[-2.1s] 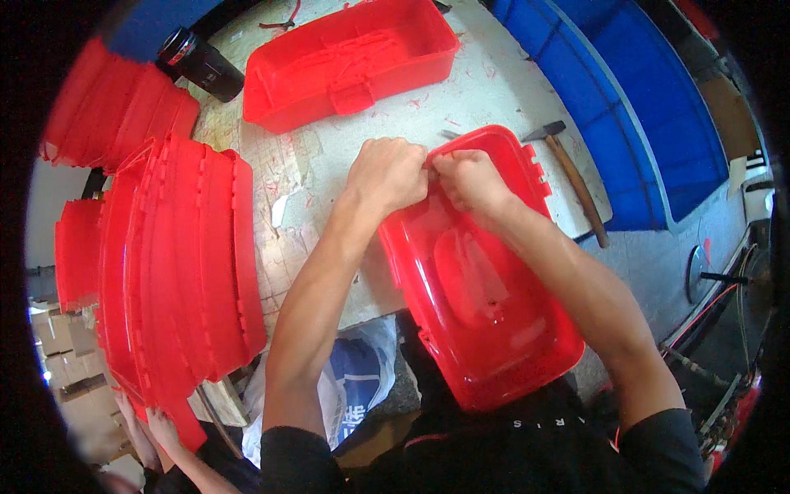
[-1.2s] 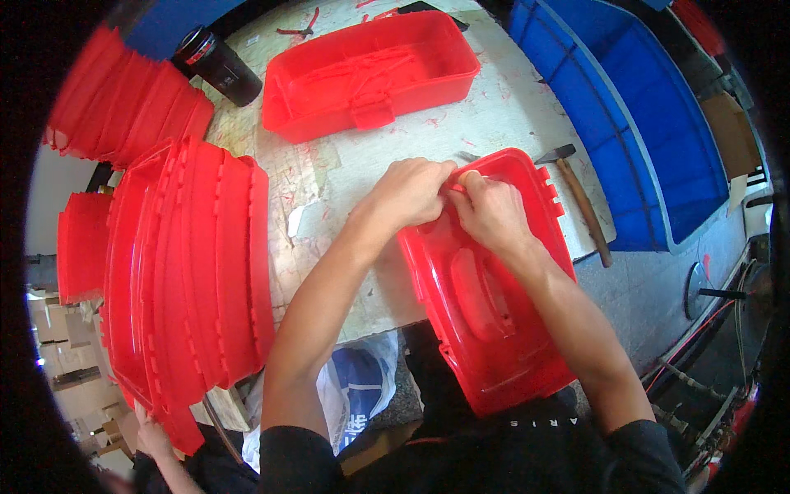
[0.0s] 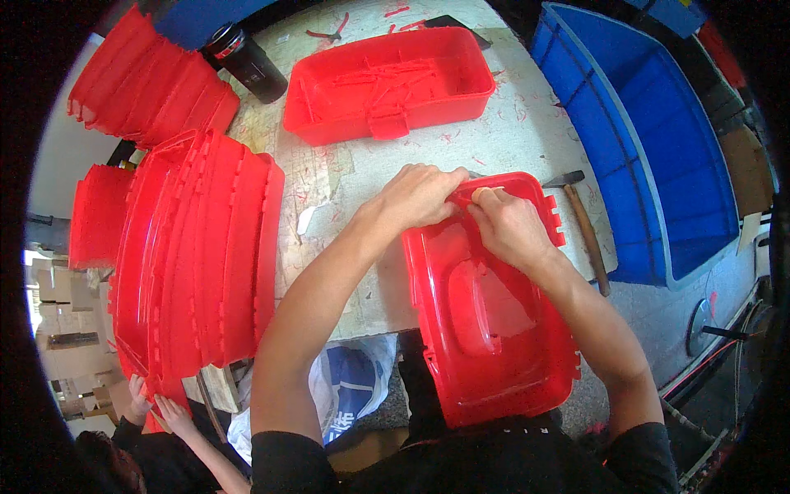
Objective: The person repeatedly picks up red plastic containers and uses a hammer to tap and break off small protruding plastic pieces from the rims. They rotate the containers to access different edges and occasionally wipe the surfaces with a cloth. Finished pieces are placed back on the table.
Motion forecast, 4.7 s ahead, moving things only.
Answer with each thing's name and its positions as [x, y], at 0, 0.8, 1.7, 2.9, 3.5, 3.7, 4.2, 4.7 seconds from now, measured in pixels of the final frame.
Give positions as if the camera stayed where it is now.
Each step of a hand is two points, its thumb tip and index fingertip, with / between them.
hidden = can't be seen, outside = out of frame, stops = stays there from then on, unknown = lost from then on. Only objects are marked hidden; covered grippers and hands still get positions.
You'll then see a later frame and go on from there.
red plastic toolbox lid: [489, 303] [428, 294] [438, 274] [442, 255] [432, 258] [434, 266] [434, 266] [461, 295]
small red plastic strip: [467, 198] hidden [532, 140] hidden hidden hidden hidden hidden
small red plastic strip: hidden hidden hidden hidden hidden [388, 39] [480, 198] [461, 203]
left hand: [450, 208]/[453, 188] [362, 380]/[348, 353] [388, 328]/[390, 317] [350, 285]/[343, 269] [385, 264]/[387, 232] [381, 221]/[374, 194] [451, 183]/[461, 171] [416, 202]/[422, 183]
right hand: [477, 210]/[479, 204] [507, 194]/[513, 188] [530, 150]/[529, 145] [357, 106]/[341, 95] [371, 80]/[371, 77] [394, 48]/[382, 61] [488, 217]/[479, 201] [470, 226]/[471, 218]

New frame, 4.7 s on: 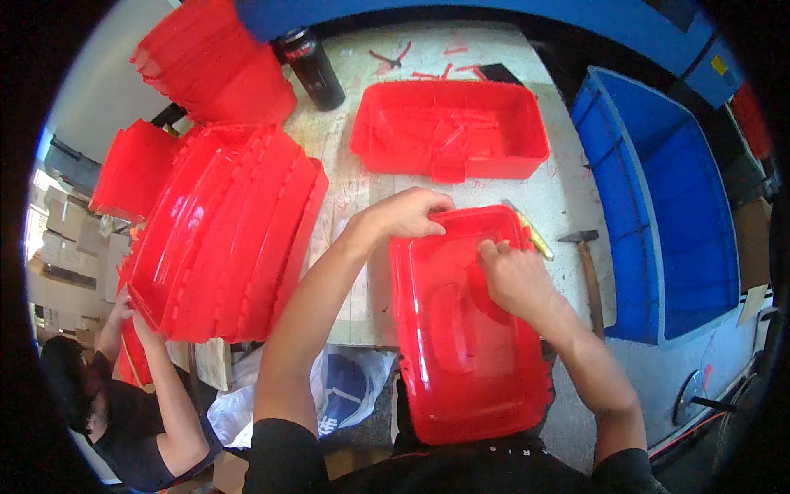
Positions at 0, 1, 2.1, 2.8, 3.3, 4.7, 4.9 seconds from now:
red plastic toolbox lid: [469, 324] [479, 323] [476, 324] [473, 323] [478, 318] [473, 263] [473, 263]
small red plastic strip: [486, 241] [459, 244] [459, 241] [462, 237] [461, 230] hidden hidden
small red plastic strip: hidden hidden hidden hidden hidden [532, 172] [560, 230]
left hand: [444, 234]/[453, 218] [445, 245]/[436, 241] [445, 243]/[438, 238] [450, 239]/[442, 234] [445, 235]/[442, 233] [441, 253]/[435, 228] [543, 265]/[542, 264]
right hand: [489, 263]/[491, 256] [464, 249]/[468, 266] [466, 243]/[459, 254] [467, 231]/[460, 242] [461, 233]/[464, 237] [533, 167]/[528, 153] [560, 243]/[554, 230]

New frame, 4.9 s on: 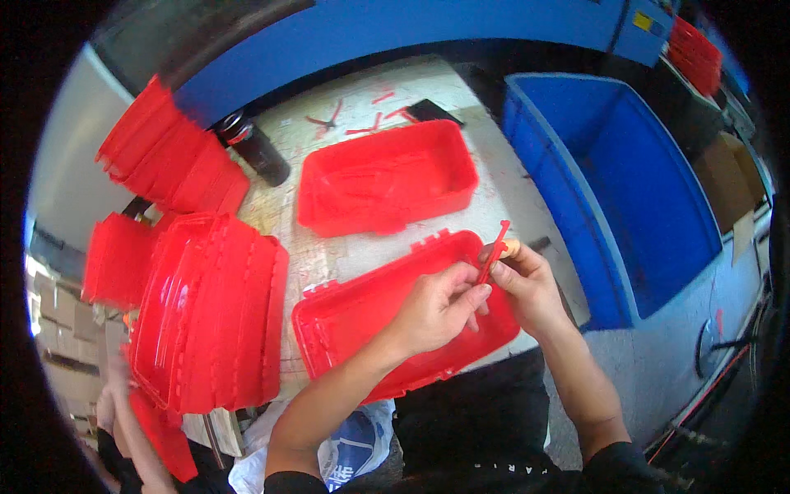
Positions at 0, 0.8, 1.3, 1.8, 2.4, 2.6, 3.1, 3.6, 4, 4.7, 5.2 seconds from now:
red plastic toolbox lid: [389, 316] [417, 354] [405, 339] [411, 330] [420, 340] [389, 361] [431, 330] [423, 308] [434, 314] [436, 281] [436, 295]
small red plastic strip: [492, 254] [443, 265] [421, 270] hidden hidden hidden [449, 392] [455, 385] [472, 379] [479, 385] [452, 386]
left hand: [483, 291]/[485, 289] [388, 277]/[390, 255] [414, 278]/[399, 271] [411, 272]/[407, 257] [318, 388]/[317, 375] [329, 458]/[298, 432] [328, 385]/[350, 226] [427, 383]/[412, 370] [425, 388]/[415, 375] [458, 370]/[477, 370] [440, 376]/[450, 378]
right hand: [494, 267]/[487, 255] [440, 278]/[443, 275] [429, 269]/[436, 265] [429, 267]/[435, 265] [452, 255]/[468, 249] [463, 291]/[478, 292] [458, 392]/[457, 406] [468, 383]/[464, 399] [481, 377]/[475, 392] [500, 388]/[497, 386] [542, 377]/[536, 329]

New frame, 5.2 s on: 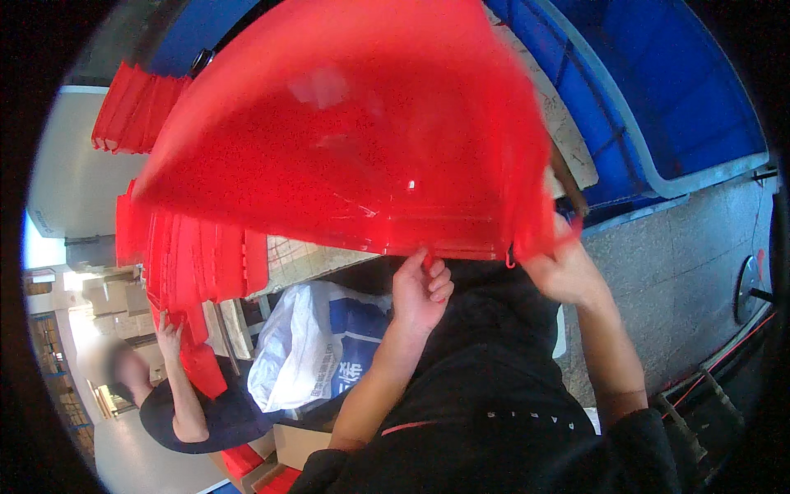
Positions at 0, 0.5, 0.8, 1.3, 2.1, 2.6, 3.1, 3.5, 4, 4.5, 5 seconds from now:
red plastic toolbox lid: [364, 142] [327, 155] [357, 162] [402, 146] [419, 137] [388, 151] [389, 150] [395, 150] [402, 148] [380, 188] [363, 179]
wooden-handled hammer: [563, 170] [563, 170] [540, 132] [548, 310] [484, 235] [474, 236] [447, 248] [444, 252] [486, 292] [544, 142] [538, 140]
yellow-handled knife: [448, 105] [448, 105] [448, 105] [448, 105] [448, 105] [448, 105] [448, 105] [448, 105] [448, 105] [448, 105] [439, 92]
small red plastic strip: [428, 262] [426, 269] [429, 270] [442, 265] [444, 265] [431, 270] [432, 273] [431, 281] [429, 290] [428, 300] [438, 239]
left hand: [414, 249]/[426, 252] [417, 251]/[423, 253] [419, 247]/[424, 247] [434, 245]/[438, 242] [433, 246]/[438, 244] [420, 250]/[423, 250] [421, 249]/[424, 246] [427, 251]/[427, 248] [420, 247]/[430, 245] [413, 291]/[435, 288] [467, 191]/[468, 165]
right hand: [524, 251]/[510, 183] [489, 225]/[478, 162] [541, 161]/[547, 130] [544, 334]/[544, 299] [501, 264]/[502, 232] [491, 262]/[496, 242] [477, 273]/[472, 243] [474, 273]/[471, 244] [508, 307]/[497, 274] [556, 177]/[564, 150] [445, 92]/[449, 85]

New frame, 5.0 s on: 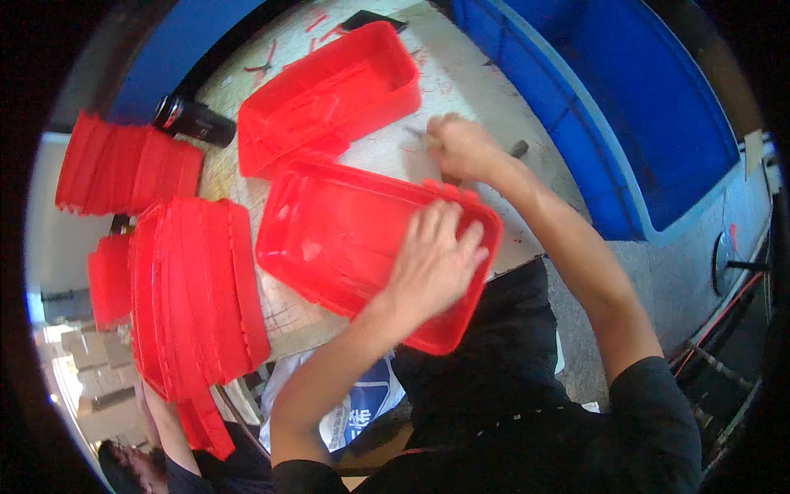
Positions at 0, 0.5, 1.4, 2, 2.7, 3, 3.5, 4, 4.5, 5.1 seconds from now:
red plastic toolbox lid: [370, 251] [369, 284] [387, 307] [394, 296] [418, 296] [418, 293] [405, 286] [348, 290] [383, 240] [383, 253]
yellow-handled knife: [432, 142] [494, 248] [485, 240] [502, 232] [478, 216] [495, 247] [485, 218] [502, 212] [518, 206] [502, 202]
small red plastic strip: [447, 297] [453, 229] [458, 236] [465, 226] [473, 218] [473, 220] [467, 220] hidden hidden hidden
left hand: [478, 255]/[476, 227] [433, 188]/[426, 171] [434, 198]/[424, 185] [439, 193]/[425, 185] [443, 181]/[434, 176] [441, 179]/[430, 173] [435, 183]/[421, 177] [283, 210]/[270, 203] [389, 171]/[372, 137] [410, 167]/[388, 162]
right hand: [439, 144]/[441, 134] [494, 248]/[487, 263] [489, 240]/[488, 263] [516, 242]/[518, 242] [506, 214]/[520, 221] [523, 247]/[537, 254] [496, 240]/[506, 224] [551, 276]/[562, 279] [517, 211]/[510, 235] [501, 208]/[498, 231]

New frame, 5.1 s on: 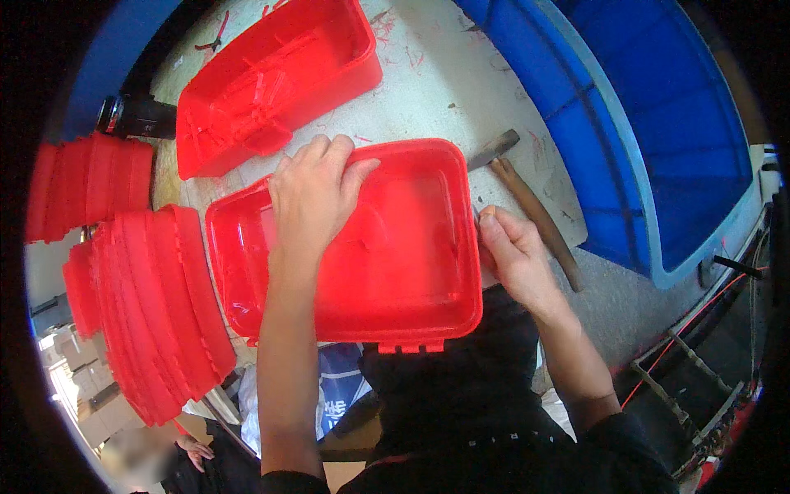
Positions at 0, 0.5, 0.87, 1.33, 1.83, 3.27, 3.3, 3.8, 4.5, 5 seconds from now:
red plastic toolbox lid: [348, 245] [349, 238] [366, 236] [377, 226] [372, 227] [317, 242] [308, 245] stops
yellow-handled knife: [481, 222] [477, 360] [497, 194] hidden hidden [488, 204] stops
small red plastic strip: [452, 241] [454, 242] [448, 260] [463, 259] [455, 263] hidden hidden hidden hidden hidden
left hand: [369, 162]/[342, 156] [368, 159]/[340, 154] [379, 156]/[354, 149] [382, 150]/[361, 142] [380, 150]/[356, 142] [328, 390]/[312, 362] [334, 398]/[319, 373] [326, 349]/[327, 345] [271, 393]/[265, 386] [311, 343]/[310, 327]
right hand: [481, 217]/[475, 244] [485, 355]/[482, 349] [506, 199]/[513, 202] [514, 240]/[523, 243] [511, 317]/[522, 314] [499, 133]/[482, 109] [515, 126]/[501, 104] [514, 292]/[506, 275] [377, 393]/[358, 385] [369, 376]/[394, 285]

